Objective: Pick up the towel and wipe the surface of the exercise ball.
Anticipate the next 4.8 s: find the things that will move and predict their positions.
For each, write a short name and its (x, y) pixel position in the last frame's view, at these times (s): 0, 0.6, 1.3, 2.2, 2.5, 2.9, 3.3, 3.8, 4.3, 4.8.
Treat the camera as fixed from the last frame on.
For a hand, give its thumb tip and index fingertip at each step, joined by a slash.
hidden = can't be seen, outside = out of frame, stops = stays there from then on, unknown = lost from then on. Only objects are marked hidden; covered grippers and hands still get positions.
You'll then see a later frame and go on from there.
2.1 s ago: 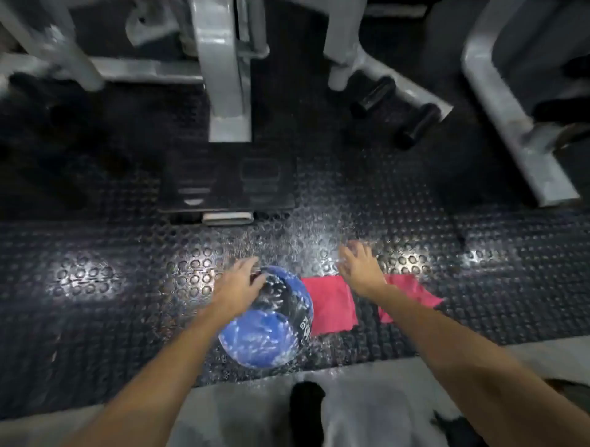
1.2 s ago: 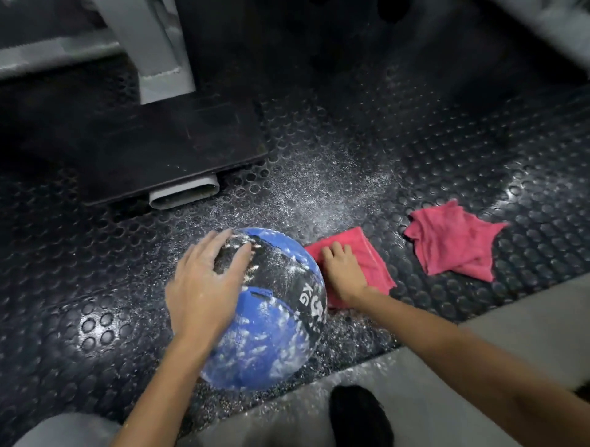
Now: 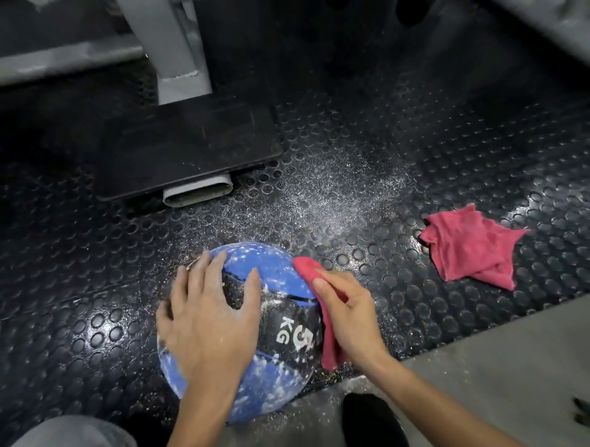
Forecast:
blue and black medicine ball: (242, 331) (243, 343) (215, 350) (221, 352) (226, 354) (223, 350) (227, 352) (228, 355) (239, 350) (244, 350)
pink towel: (324, 309) (315, 314) (270, 306) (259, 312) (313, 310) (296, 300) (310, 303) (272, 289) (273, 300) (265, 296)
left hand: (257, 274)/(223, 245) (234, 293)/(213, 260) (170, 314)/(164, 280) (188, 318)/(189, 274) (196, 320)/(193, 275) (182, 319)/(187, 275) (180, 329)/(186, 283) (195, 324)/(198, 279) (220, 311)/(217, 283) (198, 305)/(191, 270)
right hand: (308, 278)/(305, 262) (301, 299)/(296, 276) (270, 308)/(266, 286) (231, 348)/(218, 332) (302, 285)/(292, 278) (286, 278)/(276, 268) (297, 277)/(287, 268) (278, 287)/(263, 271) (274, 306)/(264, 289) (250, 315)/(240, 299)

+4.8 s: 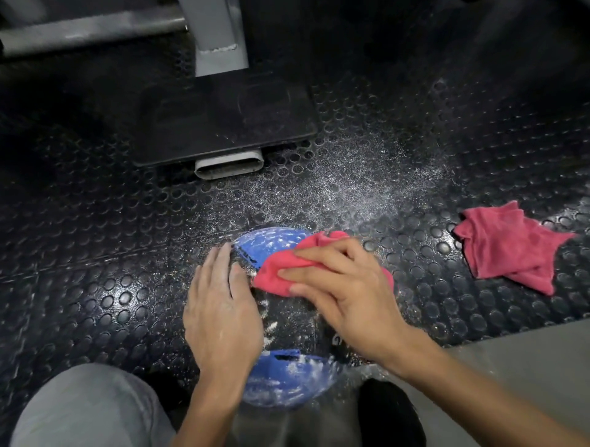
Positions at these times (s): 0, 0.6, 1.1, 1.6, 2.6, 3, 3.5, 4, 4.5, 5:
blue and black medicine ball: (277, 316) (277, 322) (278, 324) (283, 327) (301, 329) (306, 333) (293, 335) (283, 337) (279, 330) (298, 331)
pink towel: (309, 261) (342, 269) (338, 257) (305, 261) (337, 281) (382, 297) (374, 303) (368, 308) (369, 305) (363, 275)
left hand: (234, 268)/(225, 236) (232, 279)/(222, 243) (234, 280)/(225, 244) (252, 290)/(239, 256) (282, 292)/(272, 253) (290, 289)/(285, 249) (257, 301)/(257, 263) (240, 309)/(241, 268) (227, 294)/(242, 263) (260, 304)/(250, 260)
right hand: (287, 282)/(275, 267) (327, 243)/(319, 231) (328, 260)/(317, 254) (289, 280)/(282, 274) (323, 311)/(314, 295) (374, 275)/(366, 275) (364, 273)/(355, 270) (359, 275)/(346, 276) (361, 272)/(351, 267) (355, 244)/(345, 247)

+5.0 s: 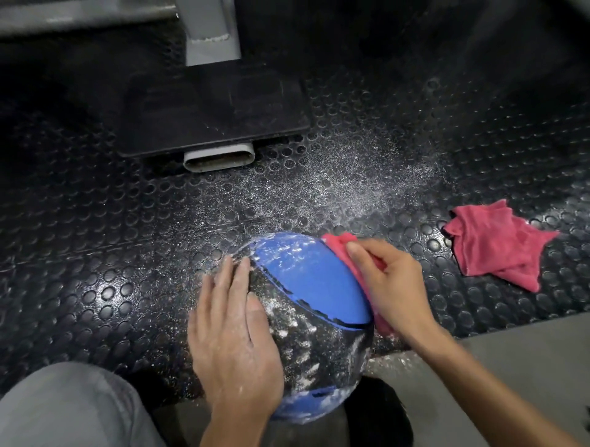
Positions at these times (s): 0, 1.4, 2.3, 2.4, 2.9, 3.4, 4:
blue and black medicine ball: (286, 326) (294, 334) (292, 334) (289, 333) (254, 326) (230, 308) (243, 330)
pink towel: (354, 269) (335, 249) (350, 258) (309, 271) (384, 277) (311, 301) (312, 293)
left hand: (247, 298)/(238, 253) (262, 304)/(255, 257) (261, 304)/(253, 258) (256, 304)/(248, 259) (192, 260)/(200, 242) (191, 240)/(195, 221) (210, 287)/(199, 255)
right hand: (346, 238)/(336, 241) (317, 252)/(311, 254) (329, 254)/(324, 255) (298, 289)/(289, 276) (385, 235)/(375, 229) (311, 275)/(300, 256) (299, 268)/(289, 254)

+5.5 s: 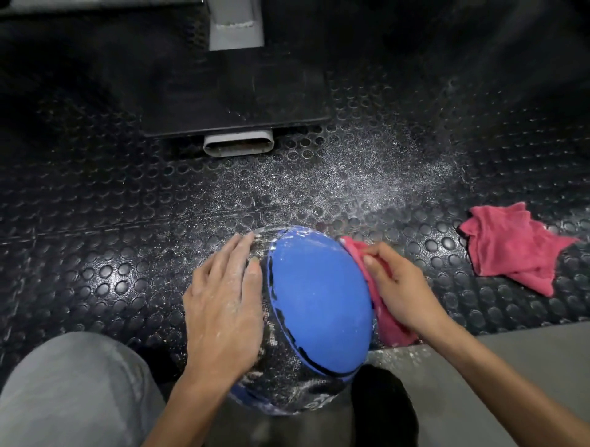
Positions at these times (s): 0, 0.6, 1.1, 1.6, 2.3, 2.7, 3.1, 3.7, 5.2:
blue and black medicine ball: (285, 320) (292, 320) (293, 319) (302, 319) (312, 318) (311, 316) (314, 312) (307, 316) (221, 277)
pink towel: (376, 293) (340, 244) (303, 252) (329, 235) (338, 245) (359, 254) (375, 250) (388, 281) (278, 236)
left hand: (250, 264)/(253, 225) (270, 265)/(261, 223) (268, 264)/(266, 223) (277, 266)/(272, 220) (307, 256)/(292, 217) (303, 251)/(286, 212) (311, 240)/(291, 202) (295, 242)/(277, 210) (179, 196)/(176, 191)
right hand: (359, 252)/(353, 260) (330, 246)/(320, 248) (299, 262)/(297, 267) (314, 215)/(311, 224) (334, 260)/(329, 257) (355, 264)/(347, 258) (367, 254)/(362, 244) (379, 250)/(369, 249) (272, 242)/(259, 223)

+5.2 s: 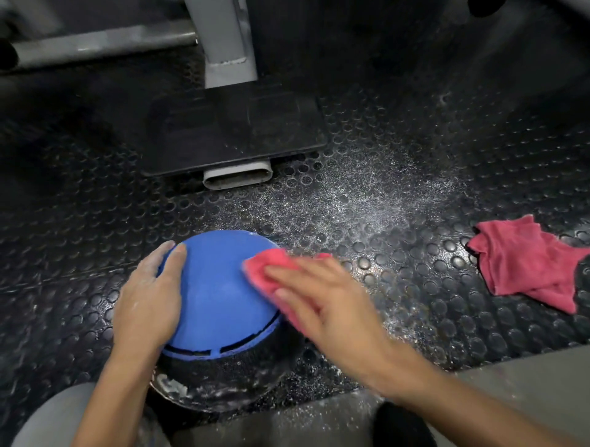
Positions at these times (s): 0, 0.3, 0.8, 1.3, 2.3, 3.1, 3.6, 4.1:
blue and black medicine ball: (225, 321) (229, 316) (230, 320) (232, 322) (260, 357) (261, 375) (265, 375) (239, 343)
pink towel: (279, 280) (315, 297) (302, 283) (271, 273) (346, 310) (333, 301) (303, 284) (368, 293)
left hand: (178, 243)/(175, 235) (181, 240)/(173, 231) (180, 246)/(171, 235) (193, 250)/(181, 233) (228, 284)/(212, 260) (235, 326)/(220, 274) (247, 323)/(232, 270) (191, 265)/(181, 237)
right hand: (273, 288)/(260, 267) (304, 262)/(293, 244) (287, 255)/(273, 238) (263, 266)/(246, 251) (329, 272)/(318, 264) (311, 268)/(300, 259) (286, 271)/(281, 274) (347, 249)/(333, 254)

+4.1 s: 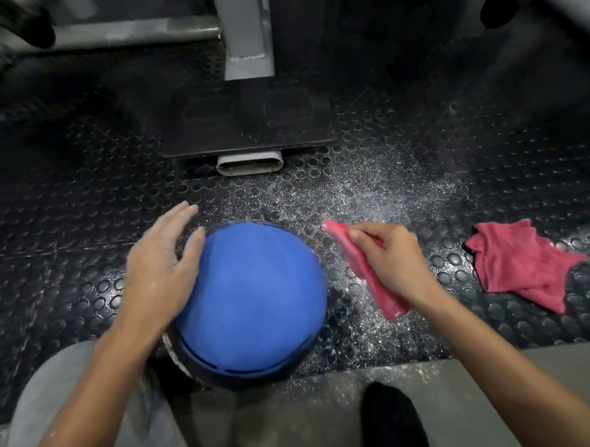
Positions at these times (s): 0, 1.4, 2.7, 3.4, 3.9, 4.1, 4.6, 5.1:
blue and black medicine ball: (245, 305) (268, 251) (285, 240) (290, 234) (284, 237) (286, 239) (295, 235) (310, 230)
pink towel: (367, 270) (297, 229) (312, 191) (320, 176) (294, 192) (352, 215) (349, 202) (346, 168)
left hand: (207, 229)/(199, 206) (261, 172)/(273, 169) (288, 162)/(298, 162) (268, 154)/(271, 156) (251, 161)/(258, 163) (246, 167)/(256, 170) (262, 169)/(262, 165) (283, 157)/(279, 151)
right hand: (350, 229)/(337, 232) (295, 233)/(283, 215) (302, 216)/(295, 199) (313, 173)/(309, 160) (289, 201)/(285, 191) (340, 181)/(333, 176) (333, 168)/(331, 159) (340, 164)/(336, 158)

